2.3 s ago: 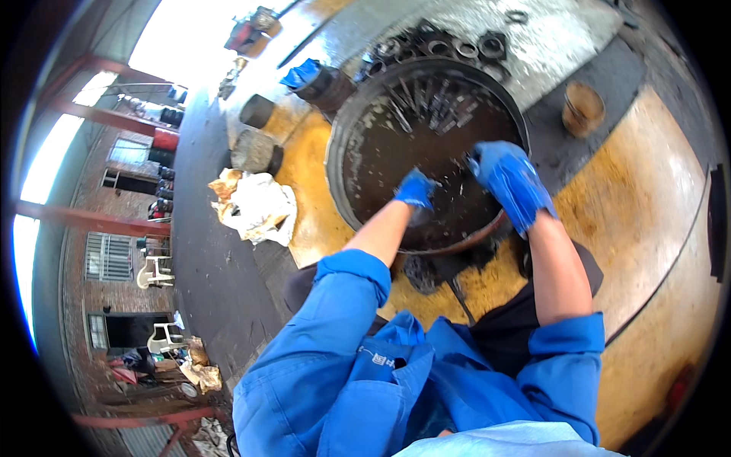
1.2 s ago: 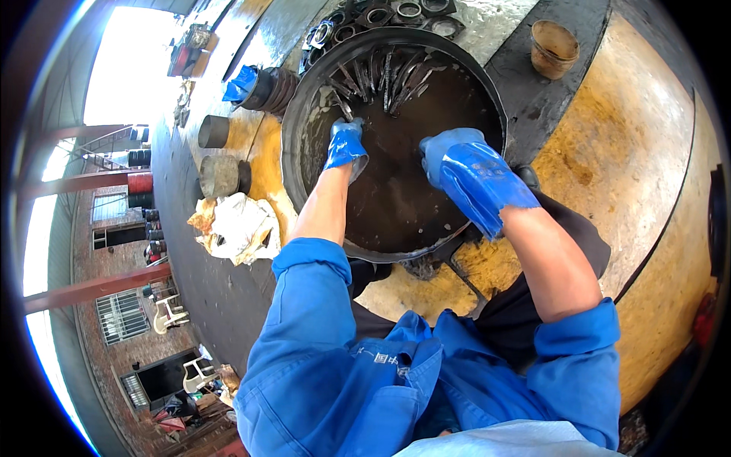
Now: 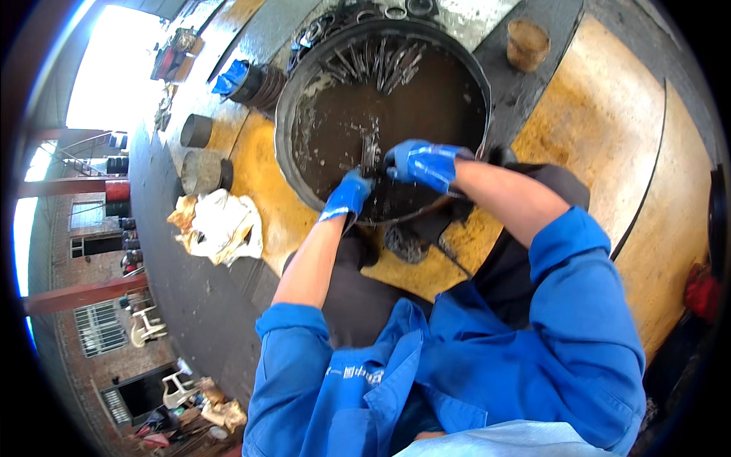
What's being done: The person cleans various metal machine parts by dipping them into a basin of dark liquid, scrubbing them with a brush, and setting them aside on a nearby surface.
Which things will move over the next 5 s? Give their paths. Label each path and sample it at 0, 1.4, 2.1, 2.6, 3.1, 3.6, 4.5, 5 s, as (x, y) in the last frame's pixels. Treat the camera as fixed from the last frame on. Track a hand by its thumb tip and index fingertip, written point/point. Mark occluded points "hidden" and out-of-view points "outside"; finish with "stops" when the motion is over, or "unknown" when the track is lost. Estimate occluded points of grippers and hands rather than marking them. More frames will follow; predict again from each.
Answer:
red-handled brush: (386, 171) (402, 143) (383, 176) (403, 158) (377, 151) (418, 125) (395, 144) (402, 160)
metal flange plate with large round hole: (370, 160) (332, 169) (313, 180) (316, 179) (316, 171) (310, 175) (320, 175) (333, 170)
left hand: (376, 179)/(375, 171) (377, 156)/(383, 154) (349, 148)/(367, 150) (354, 146)/(371, 150) (354, 145)/(368, 150) (352, 145)/(367, 149) (359, 141)/(377, 145) (366, 141)/(376, 144)
right hand: (391, 173)/(388, 167) (395, 137)/(400, 142) (381, 175)/(380, 169) (403, 162)/(400, 156) (380, 156)/(370, 149) (407, 130)/(414, 127) (388, 140)/(392, 149) (398, 165)/(400, 158)

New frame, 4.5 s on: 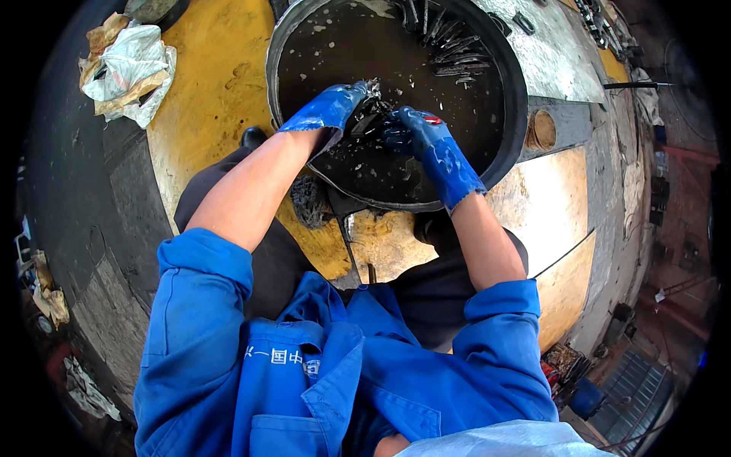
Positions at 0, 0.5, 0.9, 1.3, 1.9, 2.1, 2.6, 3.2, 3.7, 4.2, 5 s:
red-handled brush: (402, 117) (386, 132) (390, 137) (390, 128) (420, 109) (414, 106) (375, 151) (383, 162) (396, 131) (400, 123) (442, 103)
metal flange plate with large round hole: (365, 107) (362, 106) (372, 99) (374, 101) (372, 99) (374, 100) (361, 106) (361, 108) (379, 102) (376, 102) (396, 117)
left hand: (369, 83)/(377, 99) (369, 86)/(368, 94) (377, 96)/(375, 100) (377, 96)/(375, 96) (373, 87)/(366, 96) (372, 84)/(364, 94) (370, 84)/(372, 89) (371, 86)/(373, 93) (384, 90)/(381, 99) (383, 98)/(372, 86) (380, 125)/(392, 106)
right hand: (403, 108)/(392, 117) (381, 134)/(382, 127) (391, 143)/(388, 126) (395, 142)/(389, 121) (423, 108)/(418, 104) (416, 108)/(413, 101) (377, 157)/(371, 144) (388, 169)/(380, 157) (395, 142)/(389, 126) (395, 126)/(389, 122) (445, 105)/(442, 97)

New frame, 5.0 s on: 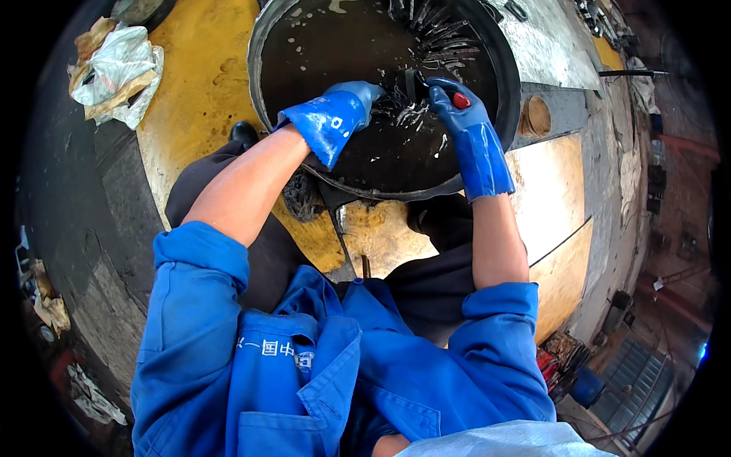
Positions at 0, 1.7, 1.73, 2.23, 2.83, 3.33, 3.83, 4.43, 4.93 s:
red-handled brush: (429, 89) (389, 106) (387, 106) (384, 119) (374, 86) (370, 115) (386, 86) (399, 93) (403, 103)
metal flange plate with large round hole: (384, 105) (372, 83) (372, 83) (374, 91) (332, 83) (343, 77) (353, 81) (362, 82) (354, 81)
left hand: (367, 114)/(380, 95) (370, 68)/(368, 75) (370, 69)/(369, 77) (374, 83)/(368, 85) (337, 79)/(337, 80) (342, 65)/(335, 80) (345, 86)/(347, 77) (348, 90)/(360, 77) (364, 81)/(355, 85)
right hand: (433, 91)/(430, 83) (408, 95)/(394, 100) (406, 96)/(392, 101) (382, 119)/(383, 113) (378, 94)/(377, 84) (369, 124)/(365, 109) (387, 88)/(385, 79) (401, 92)/(398, 94) (397, 103)/(396, 109)

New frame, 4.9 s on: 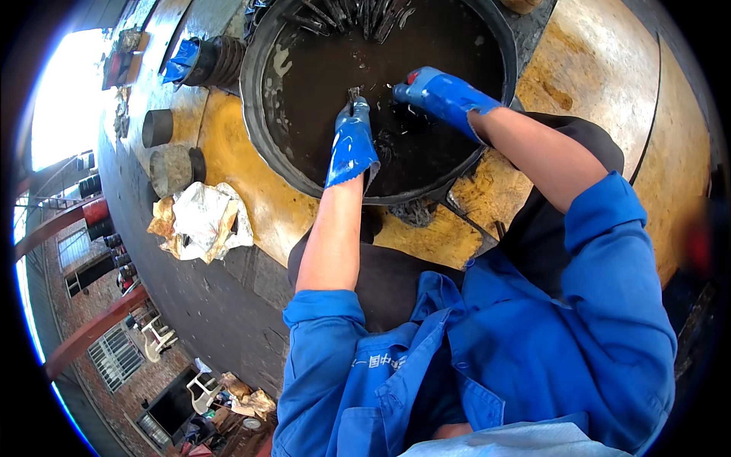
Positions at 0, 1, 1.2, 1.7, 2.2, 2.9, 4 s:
red-handled brush: (403, 86) (396, 97) (398, 96) (405, 94) (382, 81) (392, 124) (400, 95)
metal flange plate with large round hole: (356, 103) (367, 98) (368, 99) (358, 99) (356, 116) (353, 123) (369, 110)
left hand: (360, 99)/(362, 103) (367, 96)/(368, 96) (365, 95)/(369, 96) (358, 100)/(364, 104) (353, 103)/(356, 112) (346, 106)/(351, 115) (354, 93)/(364, 99)
right hand: (396, 92)/(405, 94) (411, 129)/(404, 124) (415, 124)/(397, 114) (402, 103)/(404, 100) (383, 77)/(381, 74) (400, 130)/(388, 128) (415, 70)/(405, 84)

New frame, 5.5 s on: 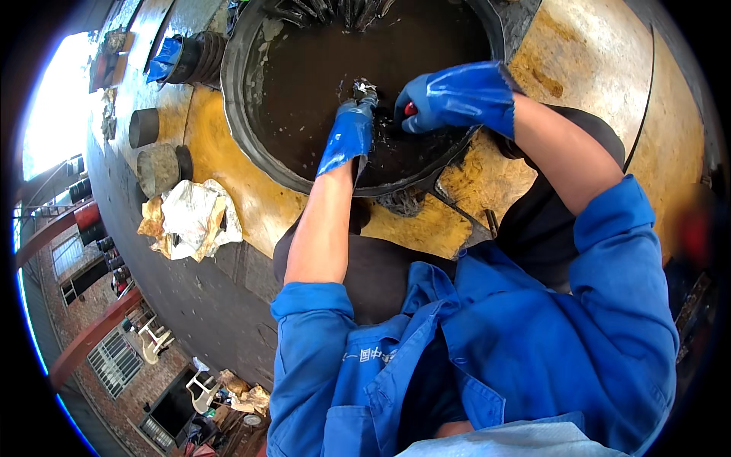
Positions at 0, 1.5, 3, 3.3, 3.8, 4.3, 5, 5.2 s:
red-handled brush: (400, 113) (373, 51) (378, 32) (346, 70) (360, 97) (384, 50) (385, 100) (385, 103)
metal flange plate with large round hole: (364, 96) (299, 78) (339, 83) (344, 91) (324, 93) (357, 95) (354, 116) (348, 117)
left hand: (370, 93)/(370, 104) (277, 107)/(290, 96) (301, 86)/(312, 79) (309, 81)/(320, 75) (296, 88)/(307, 83) (361, 104)/(356, 83) (351, 132)/(340, 95) (342, 128)/(322, 95)
right hand: (410, 125)/(405, 116) (379, 43)/(370, 37) (374, 28)/(373, 27) (356, 76)/(349, 66) (384, 103)/(371, 95) (392, 54)/(384, 42) (387, 109)/(388, 102) (384, 112)/(385, 104)

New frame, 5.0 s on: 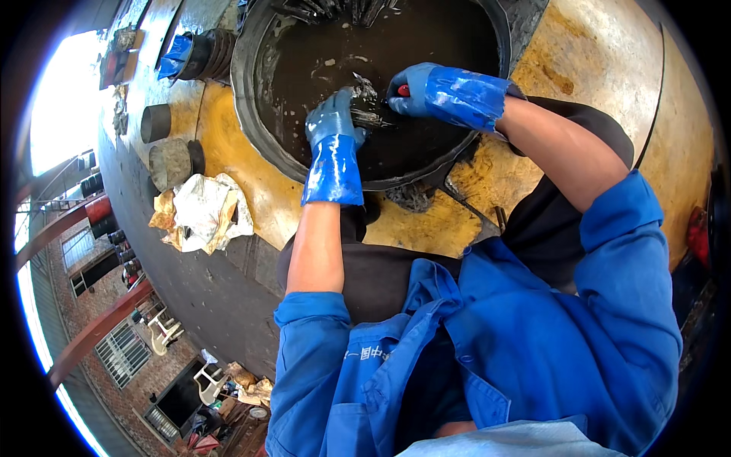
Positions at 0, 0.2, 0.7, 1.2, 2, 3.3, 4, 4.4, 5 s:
red-handled brush: (393, 96) (392, 99) (390, 99) (358, 86) (383, 144) (388, 85) (356, 62) stops
metal flange plate with large round hole: (363, 112) (357, 112) (359, 115) (354, 119) (347, 125) (349, 116) (314, 77) (311, 71) (299, 76)
left hand: (360, 128)/(349, 91) (352, 124)/(331, 91) (339, 99)/(346, 97) (335, 99)/(341, 104) (326, 99)/(335, 106) (340, 90)/(348, 101) (307, 73)/(319, 77) (301, 68)/(310, 74) (256, 90)/(275, 84)
right hand: (395, 105)/(396, 97) (392, 107)/(393, 100) (387, 104)/(387, 98) (364, 92)/(355, 84) (405, 144)/(389, 142) (383, 89)/(388, 84) (377, 86)/(359, 77) (369, 63)/(363, 54) (371, 58)/(364, 56)

